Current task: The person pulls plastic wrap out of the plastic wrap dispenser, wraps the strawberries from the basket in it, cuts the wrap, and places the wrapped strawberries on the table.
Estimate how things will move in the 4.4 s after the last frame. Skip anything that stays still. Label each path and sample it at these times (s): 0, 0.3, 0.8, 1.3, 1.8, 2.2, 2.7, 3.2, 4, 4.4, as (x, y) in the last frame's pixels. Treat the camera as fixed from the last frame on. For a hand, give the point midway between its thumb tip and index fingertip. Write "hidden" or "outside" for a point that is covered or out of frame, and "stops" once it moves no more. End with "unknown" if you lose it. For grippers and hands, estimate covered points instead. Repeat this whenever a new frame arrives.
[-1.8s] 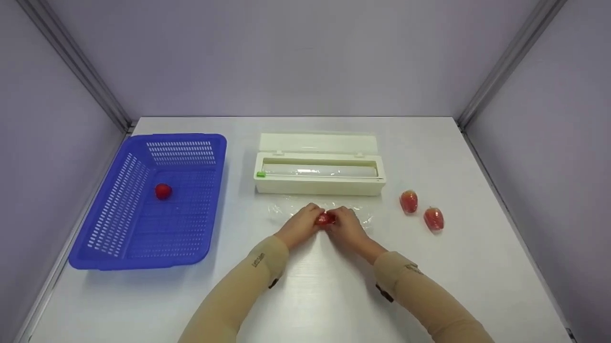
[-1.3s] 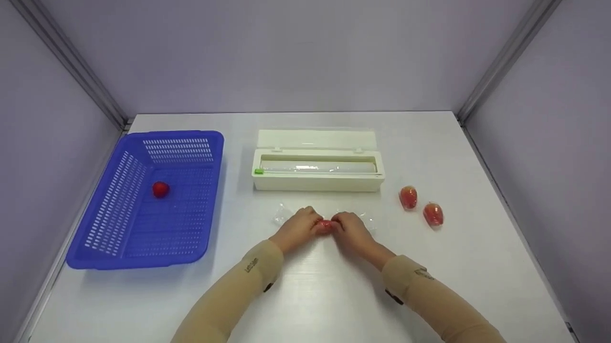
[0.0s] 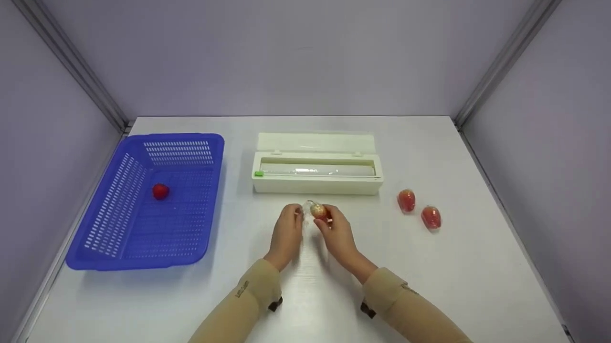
red and yellow strawberry: (320, 212) (315, 214) (309, 216) (312, 223) (317, 224) (321, 227) (328, 238) (340, 240) (400, 231) (418, 231)
clear plastic wrap sheet: (314, 211) (313, 211) (307, 214) (310, 222) (316, 222) (320, 225) (327, 237) (339, 240) (399, 229) (417, 230)
left hand: (304, 210) (307, 216) (308, 213) (311, 220) (312, 219) (315, 220) (329, 225) (339, 236) (392, 230) (414, 238)
right hand: (318, 212) (314, 212) (317, 219) (321, 219) (325, 223) (328, 224) (332, 232) (345, 233) (402, 224) (423, 226)

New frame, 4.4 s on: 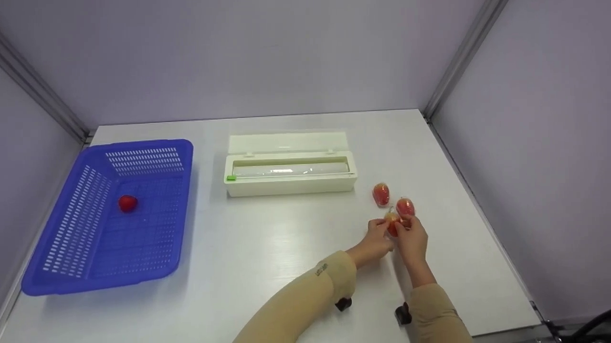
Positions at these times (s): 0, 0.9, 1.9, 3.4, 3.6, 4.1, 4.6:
clear plastic wrap sheet: hidden hidden hidden (290, 167) (290, 166) (293, 161) (295, 156)
left hand: (390, 230) (395, 228) (265, 172) (253, 167) (252, 164) (249, 157) (248, 149)
right hand: (398, 218) (397, 208) (347, 180) (331, 161) (332, 160) (337, 153) (342, 145)

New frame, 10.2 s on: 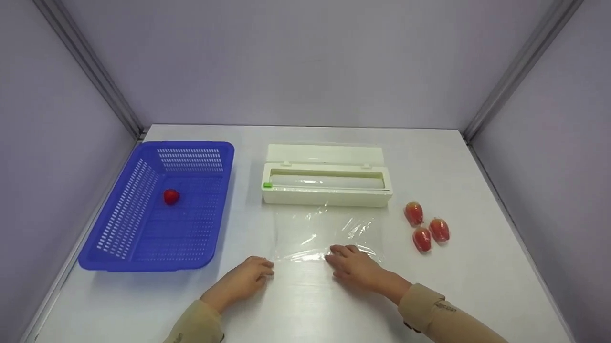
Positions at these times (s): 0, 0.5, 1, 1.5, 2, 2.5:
red strawberry: (171, 196) (171, 196) (171, 196) (175, 199) (162, 180) (193, 143)
left hand: (270, 270) (143, 162) (173, 170) (179, 201) (172, 180) (197, 141)

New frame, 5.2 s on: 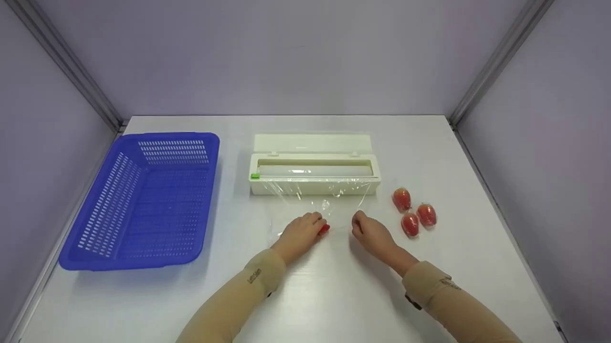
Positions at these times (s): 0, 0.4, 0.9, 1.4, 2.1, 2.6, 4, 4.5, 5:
red strawberry: (323, 228) (320, 224) (320, 222) (318, 219) (316, 217) (316, 217) (318, 210) stops
left hand: (326, 225) (324, 223) (323, 219) (321, 211) (318, 209) (292, 224) (313, 208) (317, 209) (317, 203)
right hand: (354, 224) (361, 235) (365, 215) (371, 212) (318, 214) (313, 216) (315, 208) (335, 209) (358, 205)

